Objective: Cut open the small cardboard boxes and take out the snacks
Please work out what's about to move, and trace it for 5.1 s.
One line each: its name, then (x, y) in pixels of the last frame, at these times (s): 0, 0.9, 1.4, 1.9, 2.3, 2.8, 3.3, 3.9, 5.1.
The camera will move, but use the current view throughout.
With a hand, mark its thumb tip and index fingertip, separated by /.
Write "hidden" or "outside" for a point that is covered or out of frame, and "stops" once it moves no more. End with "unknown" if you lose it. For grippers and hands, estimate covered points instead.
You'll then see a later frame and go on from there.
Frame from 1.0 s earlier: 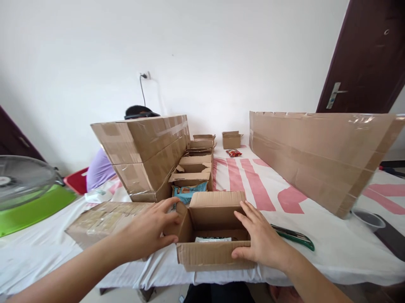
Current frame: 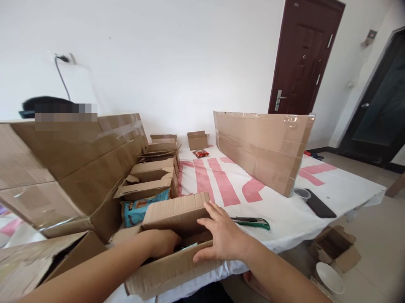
small open cardboard box: (174, 247) (174, 242) (173, 247) (177, 244) (177, 244) (177, 244) (181, 236) (146, 212) (153, 187)
green and white drink carton: (187, 247) (181, 236) (169, 227) (183, 184) (189, 166) (190, 166) (239, 191) (183, 272) (174, 278)
left hand: (172, 257)/(178, 255) (177, 244)/(178, 239) (172, 224)/(177, 215) (186, 186)/(185, 176) (182, 177)/(183, 162) (181, 177)/(183, 161) (181, 298)/(199, 236) (144, 227)/(156, 216) (153, 195)/(160, 192)
right hand: (191, 269)/(197, 221) (191, 268)/(199, 208) (195, 267)/(199, 203) (187, 195)/(185, 167) (196, 176)/(196, 158) (197, 177)/(199, 160) (233, 205)/(238, 194) outside/(189, 258) (174, 295)/(182, 274)

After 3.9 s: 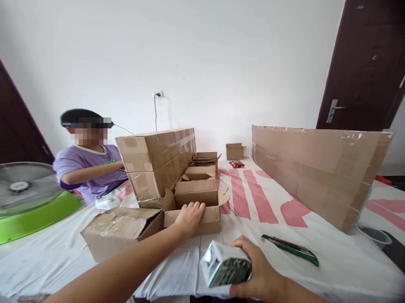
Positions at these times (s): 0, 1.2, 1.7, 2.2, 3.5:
small open cardboard box: (195, 206) (200, 187) (200, 184) stops
green and white drink carton: (227, 264) (217, 258) (216, 262) (229, 260) (198, 203)
left hand: (194, 218)/(202, 211) (200, 193)/(204, 192) (205, 197)/(208, 181) (208, 293)/(227, 250) (198, 212)/(194, 209)
right hand: (230, 299)/(230, 256) (213, 286)/(219, 271) (217, 292)/(217, 272) (215, 288)/(219, 254) (222, 281)/(222, 270)

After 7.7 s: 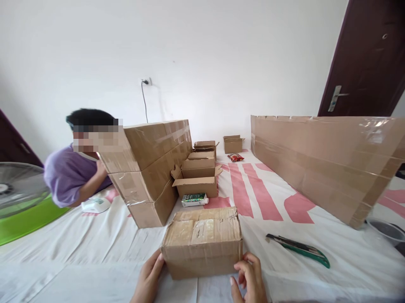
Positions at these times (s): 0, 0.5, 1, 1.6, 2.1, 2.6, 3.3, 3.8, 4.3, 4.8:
green utility knife: (299, 248) (299, 248) (299, 248) (299, 248) (299, 248) (293, 247) (232, 204) (198, 217) (199, 220) (256, 213)
left hand: (165, 252)/(173, 248) (163, 252)/(174, 248) (165, 252)/(174, 250) (165, 253)/(174, 253) (165, 251)/(174, 254) (163, 249)/(173, 256) (170, 256)/(172, 243) stops
right hand: (235, 276)/(235, 269) (237, 275)/(237, 267) (237, 275)/(244, 257) (237, 274)/(244, 257) (239, 272)/(241, 258) (288, 246)/(284, 237) (242, 204)/(232, 198) (196, 219)/(190, 219) (197, 219)/(193, 219) (254, 213)/(244, 220)

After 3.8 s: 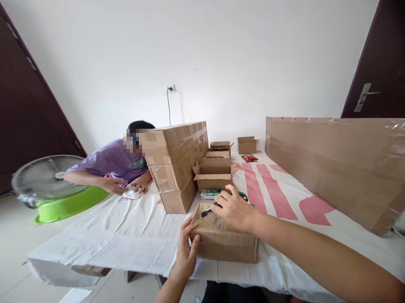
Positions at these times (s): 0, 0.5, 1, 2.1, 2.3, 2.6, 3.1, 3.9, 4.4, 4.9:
small cardboard box with yellowish tape: (225, 233) (225, 233) (225, 231) (243, 240) (243, 242) (243, 242) (243, 242) (246, 242) (248, 242) (254, 245)
green utility knife: (221, 203) (223, 206) (273, 203) hidden hidden hidden hidden (313, 241) stops
left hand: (196, 235)/(196, 225) (196, 234)/(196, 226) (195, 235)/(196, 226) (211, 242)/(211, 230) (211, 241)/(212, 230) (211, 241)/(212, 230) (212, 241)/(212, 228) (216, 216)/(214, 229) (219, 220)/(220, 233) (223, 222)/(227, 230)
right hand: (219, 206)/(213, 206) (219, 206)/(215, 206) (270, 204)/(260, 210) (226, 213)/(221, 210) (221, 218)/(218, 218) (224, 219)/(220, 218) (224, 213)/(220, 212) (231, 218)/(228, 221) (239, 224)/(237, 227) (233, 227)/(228, 219)

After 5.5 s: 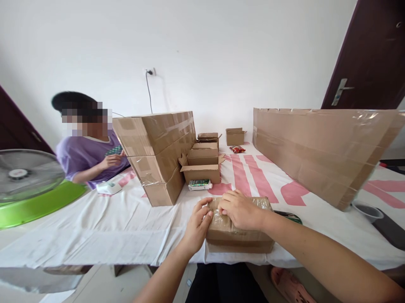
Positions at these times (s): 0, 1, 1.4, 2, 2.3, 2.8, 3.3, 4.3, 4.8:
small cardboard box with yellowish tape: (239, 226) (240, 227) (240, 226) (241, 226) (242, 226) (244, 226) (246, 227) (251, 225) (250, 225)
strip of clear packing tape: hidden hidden hidden hidden (225, 218) (230, 218) (238, 220) (250, 209) (234, 197)
left hand: (211, 210)/(214, 219) (212, 211)/(214, 222) (212, 210)/(216, 218) (213, 212)/(216, 222) (213, 212)/(214, 224) (214, 212)/(215, 224) (215, 212)/(218, 222) (221, 210)/(221, 221) (233, 206)/(230, 199)
right hand: (223, 212)/(222, 215) (229, 211)/(226, 216) (223, 215)/(219, 215) (224, 217)/(224, 222) (227, 215)/(229, 223) (232, 217)/(234, 226) (238, 218)/(241, 227) (253, 202)/(256, 206) (239, 195)/(236, 197)

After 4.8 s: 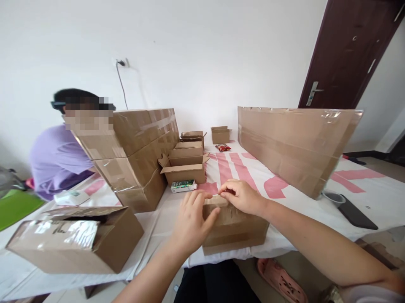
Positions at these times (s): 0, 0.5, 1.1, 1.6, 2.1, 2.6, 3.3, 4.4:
green utility knife: hidden (275, 210) (278, 188) (284, 210) (285, 205) (285, 205) (285, 205) hidden
strip of clear packing tape: (217, 197) (218, 195) (213, 188) (266, 247) hidden hidden hidden hidden
left hand: (216, 206)/(213, 199) (219, 198)/(218, 202) (211, 188)/(211, 189) (267, 250)/(260, 250) (267, 286)/(268, 267) (214, 213)/(212, 204) (221, 235)/(228, 224) (219, 232)/(229, 226)
right hand: (222, 194)/(219, 197) (266, 197)/(264, 192) (283, 199)/(281, 187) (288, 217)/(284, 206) (296, 246)/(297, 252) (306, 229)/(309, 226) (235, 213)/(234, 217) (236, 210)/(236, 212)

